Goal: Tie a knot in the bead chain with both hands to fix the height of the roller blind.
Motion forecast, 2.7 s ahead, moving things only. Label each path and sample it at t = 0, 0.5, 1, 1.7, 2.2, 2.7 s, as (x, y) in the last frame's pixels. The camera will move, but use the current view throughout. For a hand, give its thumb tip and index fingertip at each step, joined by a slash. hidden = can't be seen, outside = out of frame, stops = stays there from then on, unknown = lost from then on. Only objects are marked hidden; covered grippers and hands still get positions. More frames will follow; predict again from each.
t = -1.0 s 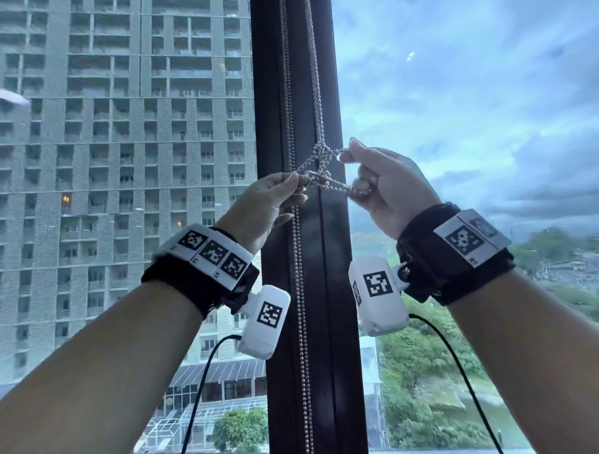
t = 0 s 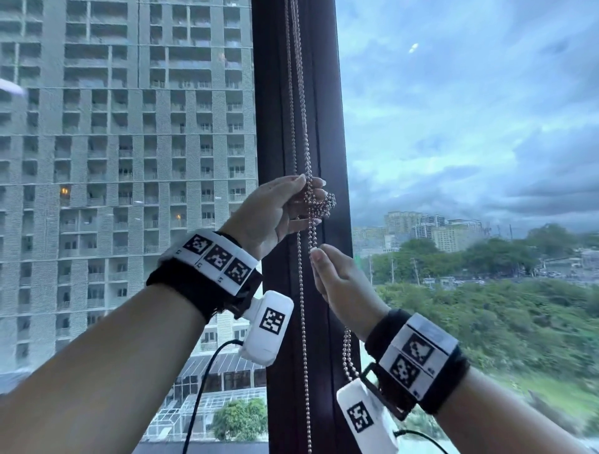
metal bead chain: (314, 206) (303, 227) (301, 229) (306, 224) (301, 227) (310, 236)
left hand: (303, 179)/(324, 186) (328, 183)/(325, 197) (304, 171)/(313, 198) (317, 178)/(324, 186) (310, 209)/(295, 189) (334, 243)/(325, 199)
right hand: (311, 251)/(319, 276) (301, 253)/(307, 279) (300, 254)/(308, 280) (302, 254)/(302, 281) (296, 260)/(296, 282) (322, 265)/(324, 245)

